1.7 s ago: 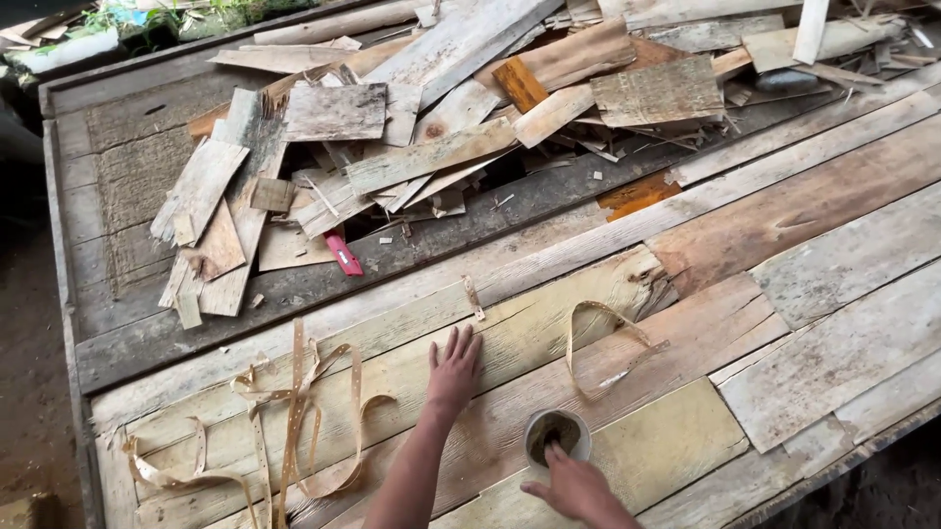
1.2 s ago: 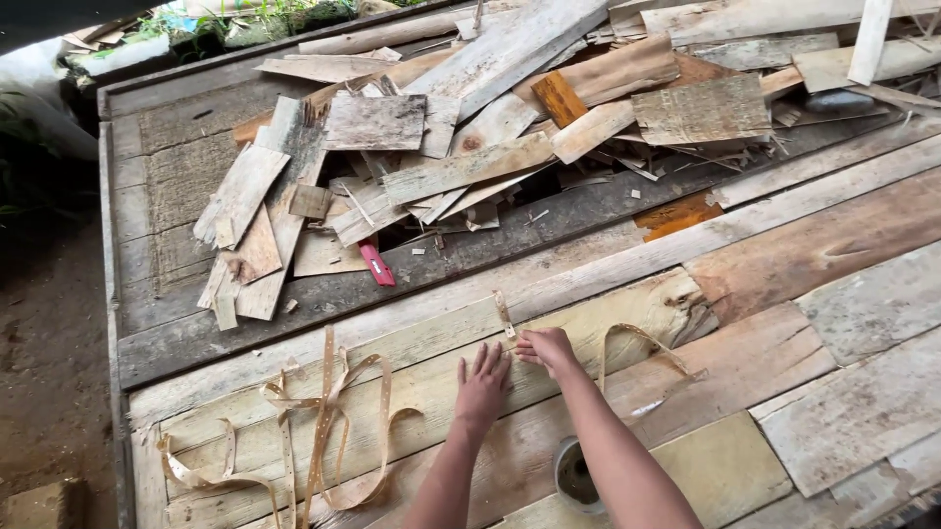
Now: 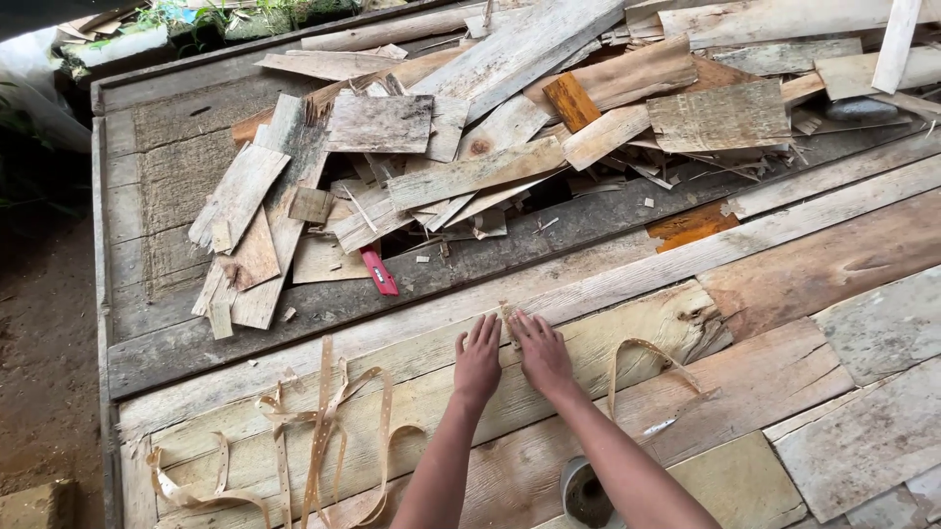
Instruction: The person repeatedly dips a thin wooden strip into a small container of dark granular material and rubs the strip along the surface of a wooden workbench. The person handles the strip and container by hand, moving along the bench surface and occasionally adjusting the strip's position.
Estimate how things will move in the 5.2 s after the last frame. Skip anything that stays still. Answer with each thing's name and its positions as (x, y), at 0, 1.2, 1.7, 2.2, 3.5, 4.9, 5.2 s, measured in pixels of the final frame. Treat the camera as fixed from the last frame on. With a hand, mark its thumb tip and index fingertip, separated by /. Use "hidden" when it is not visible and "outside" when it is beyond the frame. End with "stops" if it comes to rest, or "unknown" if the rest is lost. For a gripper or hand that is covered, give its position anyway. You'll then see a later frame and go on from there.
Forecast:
perforated tan tape strip: (644, 344) (644, 344) (644, 344) (637, 358) (620, 359) (570, 352) (551, 338)
tangled bunch of tan tape strips: (319, 426) (319, 426) (319, 426) (319, 426) (357, 374) (443, 204) (456, 196)
left hand: (487, 360)/(501, 325) (494, 344)/(512, 326) (486, 378)/(496, 337) (391, 467)/(299, 449) (370, 363)/(358, 337) (393, 144)/(391, 151) (415, 160)/(425, 131)
right hand: (528, 349)/(508, 324) (531, 369)/(511, 351) (588, 363)/(586, 361) (616, 385)/(614, 385) (598, 399)/(598, 394) (549, 382)/(544, 382) (530, 353)/(527, 363)

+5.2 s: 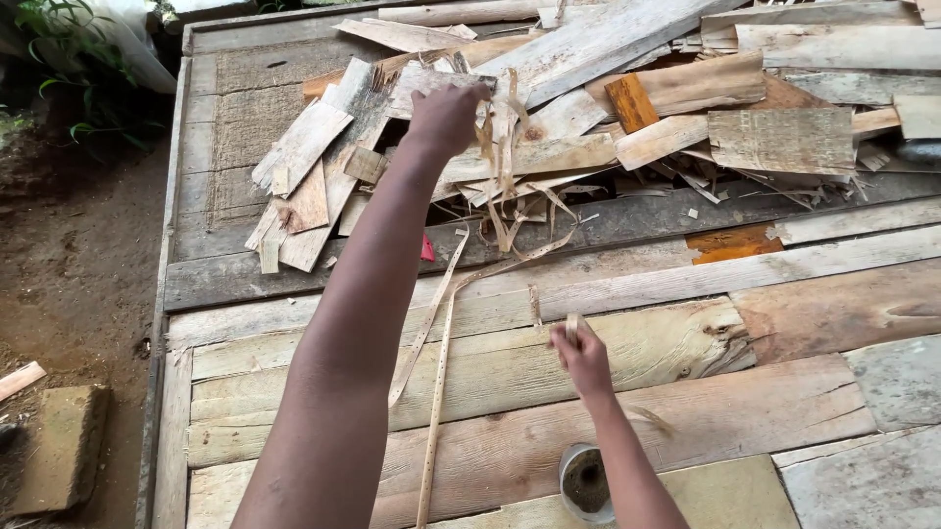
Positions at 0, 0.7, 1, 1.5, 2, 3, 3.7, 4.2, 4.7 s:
perforated tan tape strip: (575, 323) (544, 140) (547, 135) (557, 139) (547, 131) (574, 141) (584, 139) (495, 230) (463, 287)
tangled bunch of tan tape strips: (507, 169) (511, 185) (515, 187) (526, 190) (526, 190) (528, 195) (514, 197) (505, 199) (508, 214)
left hand: (476, 127)/(491, 100) (491, 153)/(517, 134) (493, 153)/(520, 134) (422, 167)/(437, 152) (376, 390)/(376, 387) (374, 254)/(366, 227) unknown
right hand: (553, 331)/(550, 340) (504, 144)/(519, 144) (510, 143)/(525, 139) (523, 146)/(545, 143) (516, 137)/(535, 135) (571, 140)/(561, 138) (567, 147)/(572, 140) (480, 252)/(489, 258) (452, 309)/(453, 308)

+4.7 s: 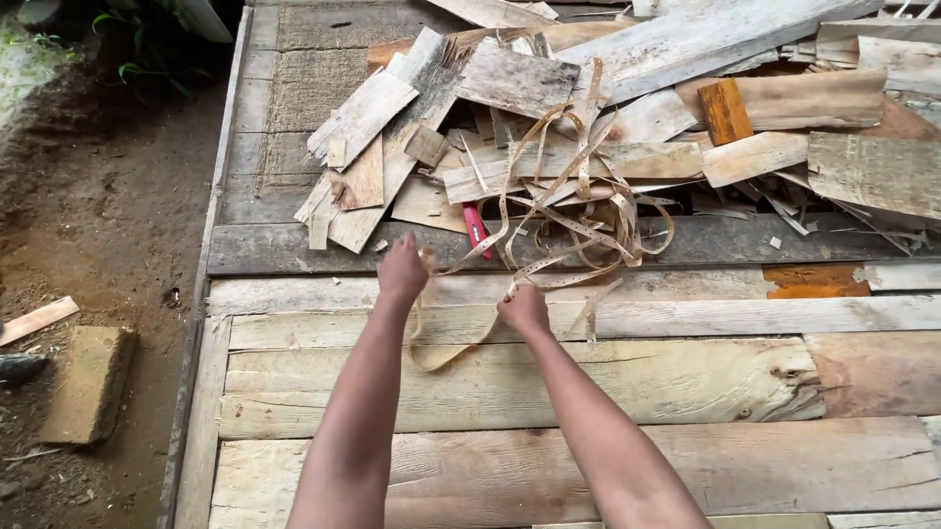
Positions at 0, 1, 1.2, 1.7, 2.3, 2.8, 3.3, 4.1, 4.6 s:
small plastic cup with dark contents: (626, 510) (626, 510) (626, 510) (626, 510) (626, 510) (626, 510) (626, 510) (626, 510) (596, 515)
perforated tan tape strip: (515, 287) (675, 136) (709, 206) outside outside outside outside outside outside
tangled bunch of tan tape strips: (566, 213) (570, 192) (560, 197) (556, 213) stops
left hand: (424, 266)/(414, 247) (431, 163)/(413, 130) (450, 202)/(448, 177) (609, 496)/(599, 477) outside outside outside outside (574, 513)/(559, 487)
right hand: (502, 308)/(501, 307) (650, 139)/(660, 138) (724, 114)/(732, 129) outside outside outside outside outside outside

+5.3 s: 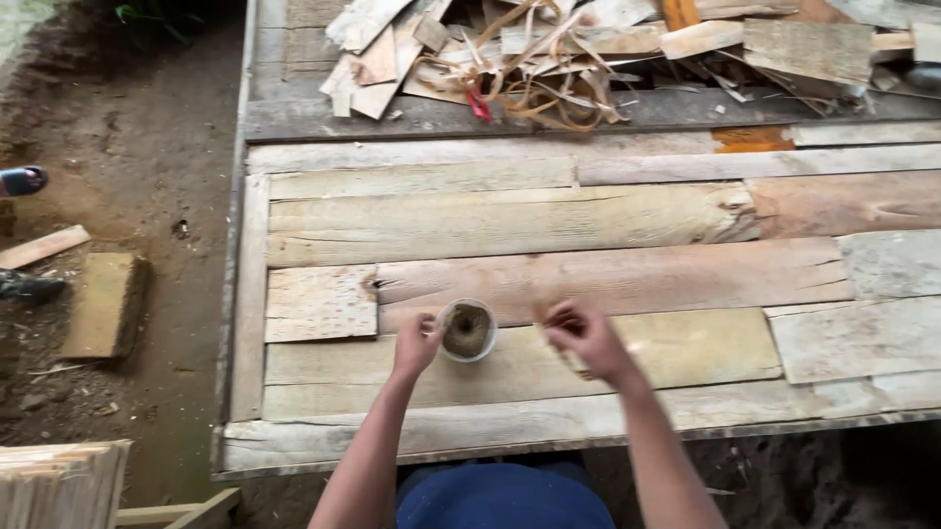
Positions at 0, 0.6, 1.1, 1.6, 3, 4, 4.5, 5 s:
small plastic cup with dark contents: (468, 329) (461, 322) (461, 322) (461, 322) (461, 322) (489, 287) (488, 278) (488, 278)
perforated tan tape strip: (566, 350) (463, 370) (448, 344) (447, 325) (447, 340) (504, 362) (455, 377) (398, 350)
left hand: (441, 328)/(432, 315) (429, 306)/(423, 296) (416, 282)/(406, 262) (403, 265)/(392, 250) (456, 378)/(468, 320) (461, 320)/(484, 305) (439, 332)/(441, 362) (375, 305)/(387, 295)
right hand: (550, 334)/(552, 316) (426, 342)/(437, 326) (450, 353)/(452, 349) (465, 353)/(467, 346) (473, 344)/(484, 328) (528, 426)/(543, 409) (456, 392)/(473, 375) (402, 399)/(413, 386)

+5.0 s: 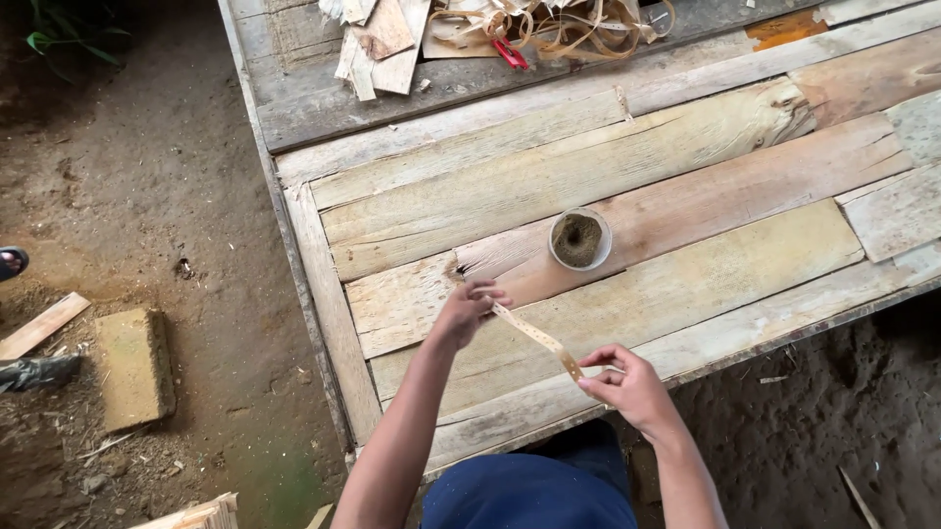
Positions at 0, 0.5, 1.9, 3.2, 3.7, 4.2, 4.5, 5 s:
perforated tan tape strip: (541, 338) (494, 328) (485, 328) stops
left hand: (490, 299)/(495, 285) (462, 260)/(450, 239) (460, 256)/(456, 256) (480, 293)/(460, 256) (487, 322)/(462, 256) (489, 323)/(463, 258) stops
right hand: (578, 386)/(582, 369) (513, 366)/(524, 354) (495, 351)/(502, 343) (490, 362)/(496, 352) (487, 356)/(496, 346) (484, 339)/(489, 336) (484, 337)/(486, 336) (480, 341)/(479, 343)

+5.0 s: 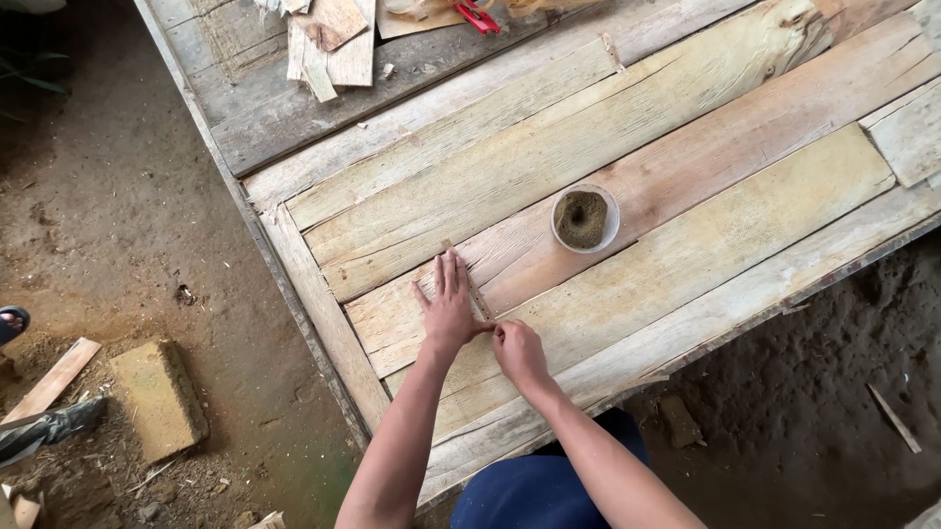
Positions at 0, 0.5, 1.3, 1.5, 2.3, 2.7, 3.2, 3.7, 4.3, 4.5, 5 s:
small plastic cup with dark contents: (585, 219) (585, 219) (585, 219) (585, 219) (585, 219) (585, 219) (589, 224) (641, 207) stops
perforated tan tape strip: (497, 334) (541, 333) (552, 371) (552, 381) (553, 387) (547, 340) (684, 261) (615, 219) (627, 228) (668, 194) (574, 127)
left hand: (499, 330)/(461, 260) (502, 331)/(469, 271) (544, 344)/(542, 322) (547, 353)/(545, 331) (541, 348)/(533, 331) (514, 315)/(493, 295) (564, 240)/(538, 228) (595, 250)/(589, 228) (619, 268)/(602, 211) (609, 262)/(604, 212) (531, 185)/(522, 160)
right hand: (493, 340)/(493, 342) (528, 328)/(538, 324) (542, 355)/(551, 323) (539, 366)/(546, 334) (535, 380)/(531, 383) (577, 362)/(571, 372) (696, 278)/(689, 275) (645, 228)/(639, 228) (644, 229)/(639, 223) (695, 189)/(686, 180) (555, 111)/(556, 112)

